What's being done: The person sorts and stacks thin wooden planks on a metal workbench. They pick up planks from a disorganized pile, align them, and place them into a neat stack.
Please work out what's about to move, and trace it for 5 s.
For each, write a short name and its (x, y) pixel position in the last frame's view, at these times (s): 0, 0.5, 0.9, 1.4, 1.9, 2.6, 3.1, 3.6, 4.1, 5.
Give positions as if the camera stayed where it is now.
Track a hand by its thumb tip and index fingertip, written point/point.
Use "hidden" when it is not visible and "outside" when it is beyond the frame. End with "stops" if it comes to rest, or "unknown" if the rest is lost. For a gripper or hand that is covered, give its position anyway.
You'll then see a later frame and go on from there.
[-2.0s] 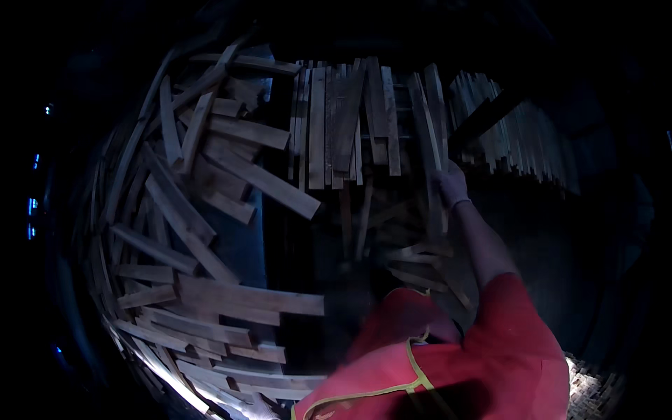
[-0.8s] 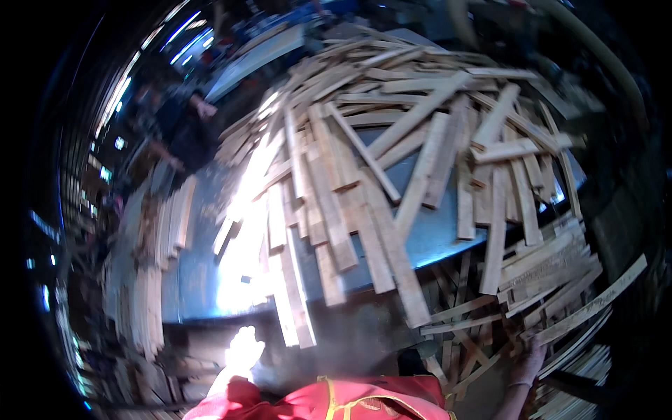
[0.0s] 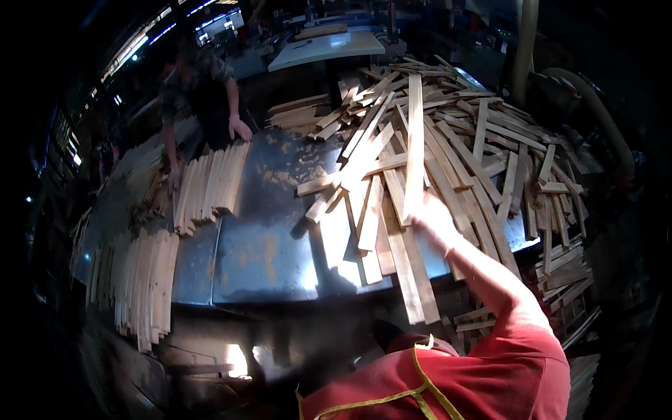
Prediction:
pale wooden plank: (415, 147) (373, 222) (340, 223) (281, 272) (279, 249) (260, 256) (186, 261) hidden hidden hidden
pale wooden plank: (352, 171) (350, 179) (344, 178) (340, 187) (270, 241) (259, 249) (189, 261) hidden hidden hidden
pale wooden plank: (352, 173) (352, 173) (352, 173) (352, 173) (352, 173) (258, 242) (192, 262) hidden hidden hidden
thin wooden plank: hidden hidden hidden hidden hidden hidden hidden (368, 209) (306, 235) (205, 256)
thin wooden plank: hidden hidden hidden hidden hidden hidden hidden (390, 183) (381, 183) (246, 232)
left hand: (326, 355)/(314, 345) (304, 332)/(292, 322) (296, 243)/(305, 246) (275, 293)/(276, 277) (284, 269)/(265, 257) (255, 255)/(251, 256) (199, 290)/(187, 280) (225, 281)/(217, 261) (298, 274)/(291, 248) (210, 292)/(205, 289)
right hand: (417, 215)/(415, 211) (351, 187)/(347, 177) (321, 259)/(304, 254) (322, 212)/(323, 213) (328, 221)/(325, 204) (257, 246)/(264, 255) (238, 276)/(246, 264) (358, 238)/(377, 230) (388, 212)/(400, 200) (261, 286)/(273, 274)

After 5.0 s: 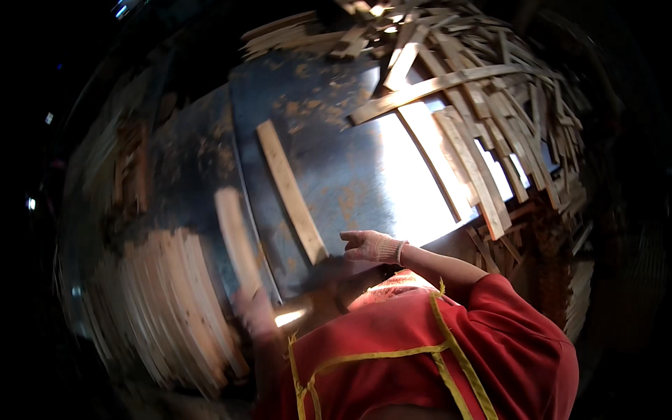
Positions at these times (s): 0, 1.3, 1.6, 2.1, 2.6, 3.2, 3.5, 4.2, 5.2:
thin wooden plank: (239, 247) (221, 295) hidden hidden hidden hidden hidden hidden hidden
thin wooden plank: (292, 192) (267, 240) (218, 296) (216, 276) hidden hidden hidden hidden hidden
thin wooden plank: (469, 168) (317, 227) (300, 259) (232, 264) (223, 280) hidden hidden hidden hidden
long wooden plank: (436, 86) (436, 86) (436, 86) (436, 86) (317, 100) (270, 228) (224, 276) (224, 275) hidden
light wooden plank: hidden (327, 162) (327, 162) (327, 162) (324, 159) (275, 231) (219, 293) hidden hidden
light wooden plank: hidden (351, 182) (351, 182) (351, 182) (351, 182) (351, 182) (351, 182) (342, 158) (278, 244)
left hand: (260, 289)/(249, 286) (290, 286)/(278, 269) (244, 314)/(220, 303) (248, 300)/(226, 291) (323, 215)/(305, 196) (311, 288)/(307, 280) (269, 314)/(244, 312) (361, 212)/(324, 187) (296, 276)/(281, 268)
right hand: (346, 256)/(344, 234) (327, 229)/(323, 224) (303, 248)/(301, 246) (331, 187)/(328, 175) (358, 101)/(355, 96) (285, 227)/(282, 223) (250, 287)/(238, 274) (379, 179)/(385, 169) (309, 280)/(303, 275)

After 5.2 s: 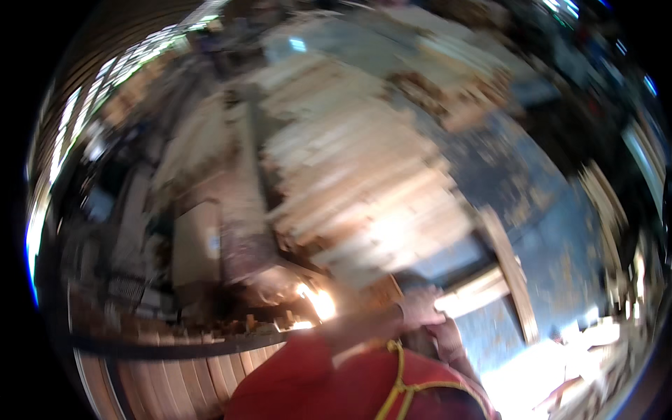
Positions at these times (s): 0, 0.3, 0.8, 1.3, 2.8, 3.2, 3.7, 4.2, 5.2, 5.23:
light wooden plank: (469, 294) (465, 283) (442, 249) (422, 253) hidden hidden hidden hidden hidden hidden
brown wooden plank: (509, 273) (495, 262) (492, 300) (484, 300) hidden hidden hidden hidden hidden hidden
brown wooden plank: hidden (572, 347) (538, 347) (515, 316) hidden hidden hidden hidden hidden hidden
grayish wooden plank: hidden hidden hidden hidden (585, 320) (530, 313) (460, 263) (444, 261) (440, 235) (426, 221)
wide wooden plank: hidden hidden hidden hidden (593, 332) (549, 345) (455, 281) (449, 276) stops
left hand: (437, 312)/(436, 293) (428, 308)/(426, 290) (436, 287)/(438, 254) (473, 316)/(473, 288) (564, 339)/(565, 312) (492, 338)/(499, 333) (423, 308)/(422, 286) (394, 312)/(403, 289) (415, 264)/(421, 244) (401, 250)/(406, 229)
right hand: (433, 323)/(432, 314) (492, 299)/(511, 280) (547, 337)/(562, 339) (491, 313)/(497, 309) (573, 337)/(571, 334) (523, 367)/(529, 353) (423, 319)/(441, 303) (536, 349)/(549, 347) (541, 388)/(553, 379) (538, 389)/(550, 381)

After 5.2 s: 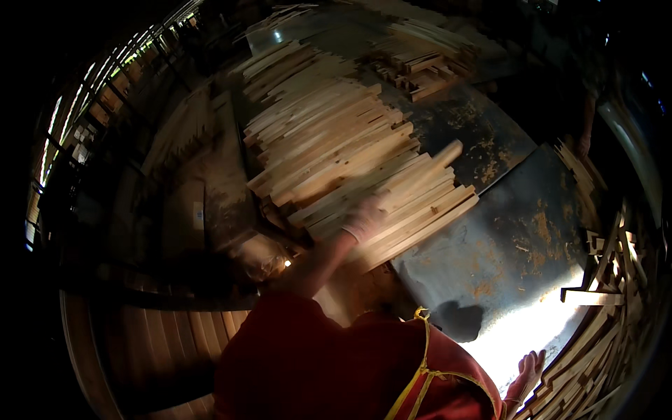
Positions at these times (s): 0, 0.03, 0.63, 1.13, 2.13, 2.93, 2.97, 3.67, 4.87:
grayish wooden plank: (407, 187) (393, 175) hidden hidden hidden hidden hidden hidden hidden
thin wooden plank: hidden hidden (589, 291) (589, 291) (589, 291) (498, 206) (497, 203) (437, 223) hidden
long wooden plank: hidden hidden hidden hidden (554, 336) (516, 268) (510, 266) (472, 253) (429, 239)
tan wooden plank: hidden hidden hidden hidden (566, 322) (518, 256) (518, 256) (518, 256) (490, 260)
narrow wooden plank: hidden hidden hidden hidden hidden hidden hidden (507, 288) (495, 280)
left hand: (384, 215)/(390, 196) (371, 202)/(375, 182) (333, 167)/(332, 144) (442, 298)/(462, 278) (498, 315)/(505, 289) (454, 238)/(455, 215) (453, 234)/(455, 211) (453, 311)/(449, 278) (458, 300)/(453, 288)
right hand: (527, 353)/(539, 347) (524, 355)/(536, 349) (474, 359)/(490, 355) (546, 416)/outside (512, 371)/(533, 367) (491, 309)/(506, 299) (486, 304)/(501, 295) (460, 276)/(467, 269) (489, 283)/(493, 275)

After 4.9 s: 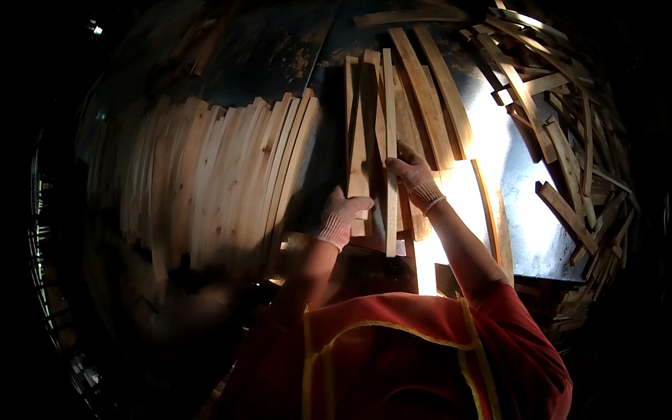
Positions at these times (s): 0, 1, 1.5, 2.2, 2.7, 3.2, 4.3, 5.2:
tan wooden plank: (359, 145) (307, 173) (308, 169) hidden hidden hidden hidden hidden
narrow wooden plank: (391, 152) (336, 174) (318, 175) (318, 175) hidden hidden hidden hidden
tan wooden plank: (410, 142) (410, 142) (378, 151) (354, 184) (332, 190) (332, 190) hidden hidden
flat wooden plank: hidden (419, 193) (419, 193) (419, 193) (426, 197) (391, 198) (394, 191) (340, 195)
narrow wooden plank: hidden (419, 118) (419, 118) (419, 118) (419, 118) (429, 125) (413, 211) (355, 210)
tan wooden plank: (446, 89) (446, 89) (446, 89) (446, 89) (446, 89) (446, 89) (446, 89) (455, 155)
left hand: (370, 200)/(360, 191) (320, 229)/(304, 200) (368, 210)/(352, 191) (344, 239)/(331, 218) (357, 252)/(347, 225) (392, 218)/(377, 203) (402, 276)/(400, 268) (410, 232)/(384, 209)
right hand: (385, 161)/(391, 144) (329, 208)/(338, 189) (386, 199)/(391, 166) (355, 261)/(365, 236) (423, 248)/(440, 222) (432, 183)/(439, 154) (410, 268)/(402, 243) (473, 210)/(470, 180)

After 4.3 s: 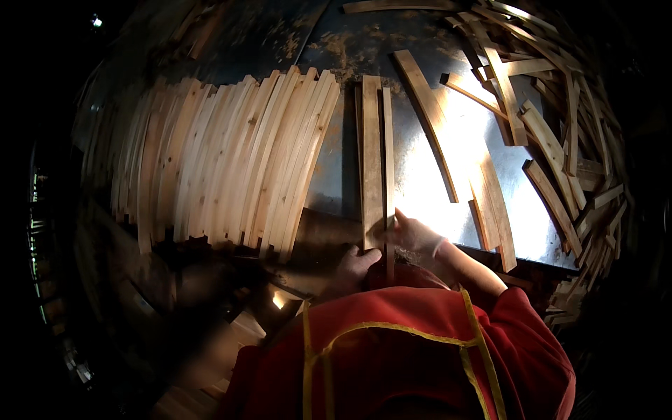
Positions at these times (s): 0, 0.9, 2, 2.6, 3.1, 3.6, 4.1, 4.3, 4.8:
flat wooden plank: (372, 163) (318, 166) hidden hidden hidden hidden hidden hidden hidden
narrow wooden plank: (388, 178) (329, 173) (329, 173) hidden hidden hidden hidden hidden hidden
tan wooden plank: (428, 121) (435, 132) (349, 179) (339, 170) hidden hidden hidden hidden hidden
pale wooden plank: (469, 173) (469, 173) (469, 173) (461, 151) (423, 145) (335, 181) hidden hidden hidden
long wooden plank: (498, 205) (498, 205) (498, 205) (484, 187) (440, 188) (440, 188) (447, 190) (423, 188) (432, 168)
pale wooden plank: (503, 89) (503, 89) (503, 89) (503, 89) (493, 82) (363, 166) (359, 173) stops
light wooden plank: hidden hidden hidden hidden (530, 140) (530, 140) (530, 140) (530, 140) (466, 148)
left hand: (380, 249)/(379, 243) (389, 205)/(362, 183) (310, 240)/(304, 210) (428, 241)/(418, 208) (419, 211)/(412, 202) (369, 253)/(346, 229) (408, 253)/(397, 221) (416, 216)/(426, 221) (443, 206)/(442, 199)
right hand: (390, 244)/(382, 218) (454, 186)/(450, 156) (341, 199)/(357, 182) (481, 205)/(489, 178) (480, 124)/(492, 106) (349, 220)/(353, 202) (448, 216)/(458, 193) (493, 173)/(506, 155) (468, 206)/(471, 188)

